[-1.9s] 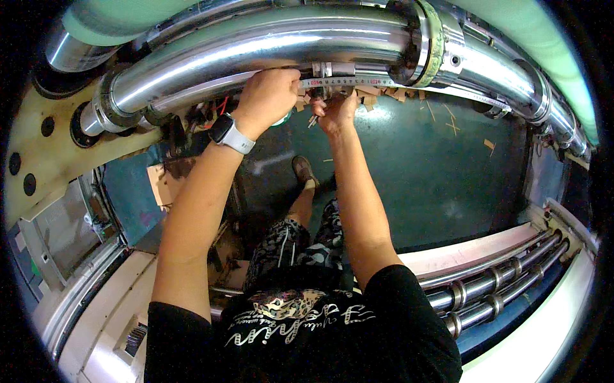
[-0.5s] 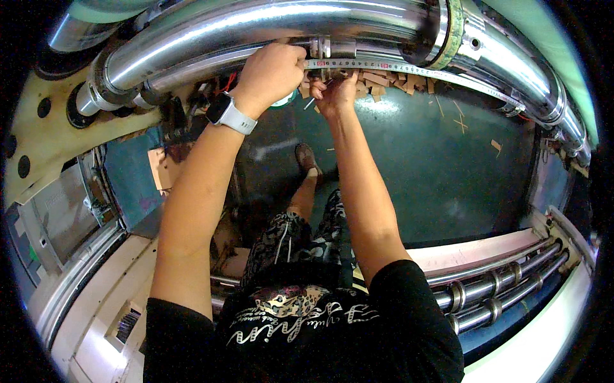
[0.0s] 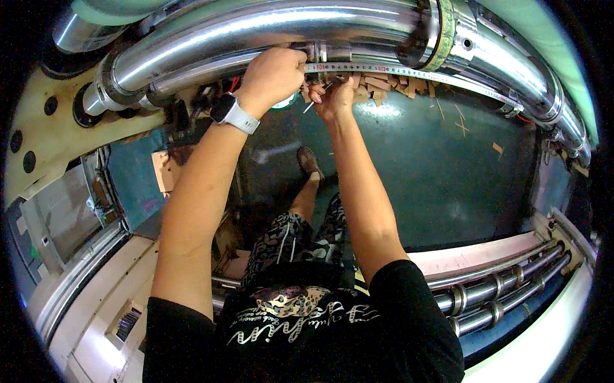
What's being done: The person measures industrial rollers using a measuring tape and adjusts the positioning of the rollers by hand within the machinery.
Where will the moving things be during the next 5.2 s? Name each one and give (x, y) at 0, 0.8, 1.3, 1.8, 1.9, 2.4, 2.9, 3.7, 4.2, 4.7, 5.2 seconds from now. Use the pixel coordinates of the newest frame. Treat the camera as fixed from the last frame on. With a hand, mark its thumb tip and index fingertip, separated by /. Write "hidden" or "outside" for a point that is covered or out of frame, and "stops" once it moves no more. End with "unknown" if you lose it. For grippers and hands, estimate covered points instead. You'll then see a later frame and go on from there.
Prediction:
green measuring tape: (286, 100) (284, 100) (286, 99) (288, 100) (288, 100) (288, 98) (288, 174) (229, 230) (228, 227) (269, 204) (370, 115)
metal hex key: (310, 106) (309, 105) (311, 106) (310, 106) (311, 106) (313, 109) (344, 93) (335, 91) (334, 88) (314, 107) (434, 58)
left hand: (299, 66)/(298, 69) (306, 66)/(298, 68) (300, 68)/(299, 68) (307, 65)/(300, 67) (307, 66)/(300, 68) (300, 68)/(300, 68) (318, 161)/(297, 144) (235, 197)/(227, 198) (237, 196)/(230, 199) (290, 174)/(281, 177) (392, 63)/(377, 31)
right hand: (347, 71)/(324, 70) (345, 71)/(322, 69) (347, 69)/(322, 67) (348, 69)/(323, 70) (349, 69)/(322, 69) (347, 70)/(325, 75) (354, 104)/(351, 99) (341, 88)/(317, 91) (324, 96)/(326, 96) (314, 121)/(311, 119) (416, 77)/(403, 83)

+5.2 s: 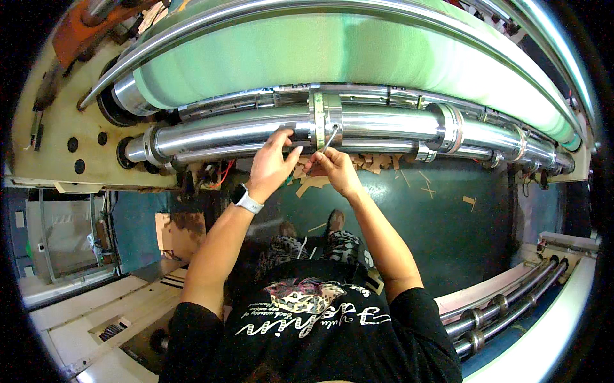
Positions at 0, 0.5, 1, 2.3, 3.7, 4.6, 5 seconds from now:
metal hex key: (329, 140) (325, 138) (327, 139) (315, 141) (288, 133) (287, 139) (258, 153)
large steel collar with yellow-green band: (322, 120) (322, 119) (326, 119) (303, 118) (269, 124) (263, 127) (264, 124)
left hand: (298, 149)/(290, 133) (298, 129)/(297, 102) (315, 140)/(314, 100) (298, 149)/(298, 97) (267, 145)/(262, 98) (264, 147)/(257, 97) (195, 200)/(183, 184)
right hand: (317, 154)/(312, 159) (311, 147)/(303, 155) (331, 134)/(320, 159) (319, 147)/(337, 142) (288, 136)/(305, 137) (283, 144)/(289, 154) (243, 150)/(236, 163)

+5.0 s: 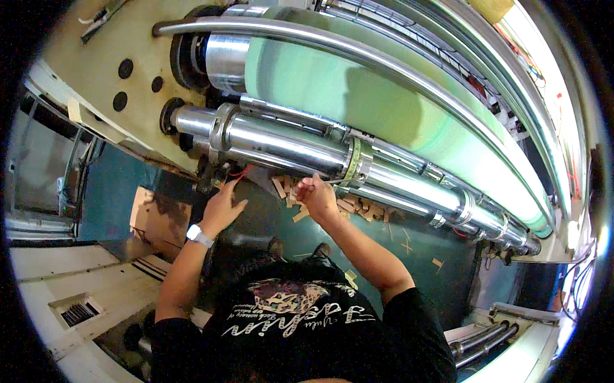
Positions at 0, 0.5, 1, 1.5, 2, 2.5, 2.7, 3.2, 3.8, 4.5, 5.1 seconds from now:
green measuring tape: hidden hidden hidden (211, 285) (124, 242) (82, 210) (72, 189) (69, 166) (133, 45) (185, 27) (234, 18)
metal hex key: (331, 181) (325, 175) (315, 187) (199, 220) (104, 194) (83, 176) (85, 155) (121, 108) (131, 112) (166, 33) (150, 37)
left hand: (245, 202)/(234, 180) (256, 229)/(247, 223) (221, 269)/(214, 270) (185, 237)/(189, 246) (122, 220)/(124, 222) (82, 204)/(84, 203) (74, 176)/(77, 183) (73, 160)/(72, 164) (139, 42)/(139, 43) (189, 27)/(190, 28) (238, 19)/(239, 22)
right hand: (316, 173)/(304, 181) (331, 165)/(326, 181) (328, 171)/(318, 175) (195, 210)/(199, 218) (102, 198)/(109, 199) (82, 182)/(88, 181) (83, 158)/(88, 160) (118, 110)/(119, 115) (128, 110)/(125, 116) (164, 33)/(167, 35) outside

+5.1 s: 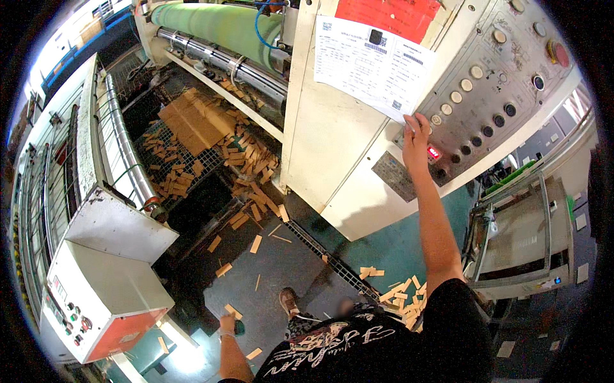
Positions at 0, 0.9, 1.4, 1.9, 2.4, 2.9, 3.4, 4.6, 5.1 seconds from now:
green measuring tape: (237, 327) (303, 292) hidden hidden hidden hidden hidden (286, 31) (255, 20)
metal hex key: (391, 232) (426, 247) (480, 252) (475, 208) (465, 165) (452, 127) (386, 96) (280, 30) (273, 15)
left hand: (232, 317)/(233, 313) (312, 283)/(305, 279) (465, 225)/(459, 224) (480, 192)/(477, 192) (481, 175)/(477, 176) (473, 176)/(465, 175) (415, 105)/(410, 108) (284, 26)/(273, 33) (259, 20)/(258, 21)
right hand: (407, 129)/(407, 118) (428, 249)/(424, 252) (478, 255)/(474, 259) (494, 213)/(490, 215) (492, 168)/(486, 170) (462, 131)/(458, 135) (388, 97)/(391, 100) (284, 29)/(283, 31) (271, 16)/(273, 17)

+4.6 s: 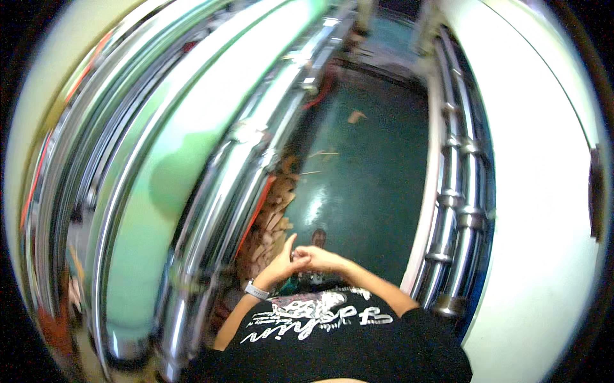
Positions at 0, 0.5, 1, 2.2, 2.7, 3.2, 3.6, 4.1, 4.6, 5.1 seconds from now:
green measuring tape: (286, 276) (359, 143) (403, 118) (397, 131) (385, 83) (389, 77) (392, 75) (394, 78) (401, 90) (417, 109)
metal hex key: (294, 255) (430, 159) hidden (433, 209) (445, 148) (443, 151) (439, 138) (440, 152) (450, 149) hidden
left hand: (309, 258)/(295, 234) (373, 146)/(370, 148) (412, 127)/(408, 128) (408, 142)/(404, 141) (397, 92)/(393, 90) (400, 87)/(398, 85) (403, 85)/(401, 84) (404, 86)/(403, 85) (412, 98)/(409, 98) (424, 116)/(419, 115)
right hand: (297, 265)/(298, 260) (421, 158)/(422, 165) (420, 185)/(420, 191) (430, 206)/(429, 206) (442, 146)/(442, 147) (440, 149)/(440, 148) (440, 143)/(440, 140) (439, 149)/(433, 146) (450, 147)/(452, 158) (431, 125)/(427, 126)

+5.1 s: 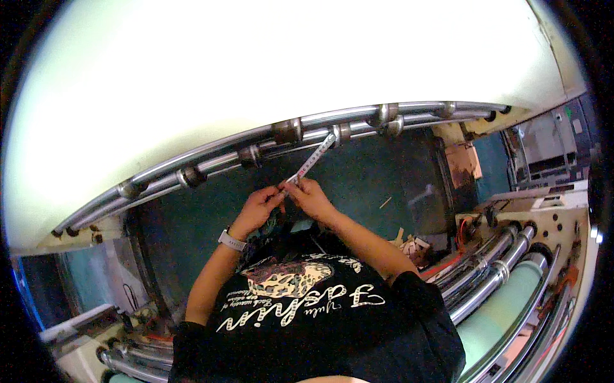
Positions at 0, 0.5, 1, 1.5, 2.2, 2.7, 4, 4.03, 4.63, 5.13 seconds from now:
green measuring tape: (272, 213) (285, 184) (305, 158) (261, 162) (239, 161) (207, 169) hidden hidden hidden hidden
dark steel shaft collar: (287, 131) (287, 131) (287, 131) (287, 131) (287, 131) (287, 131) (287, 131) (287, 131) (389, 116) (389, 114)
left hand: (281, 198)/(278, 206) (306, 169)/(297, 174) (302, 151)/(296, 148) (230, 163)/(226, 167) (199, 158)/(197, 162) (200, 155)/(198, 155) unknown
right hand: (290, 183)/(285, 188) (429, 133)/(420, 141) (467, 110)/(465, 111) (463, 105)/(462, 105) (469, 106)/(464, 106) (468, 107)/(462, 106) (417, 120)/(402, 126) (406, 124)/(390, 130) (374, 110)/(371, 117) (373, 109)/(373, 117)

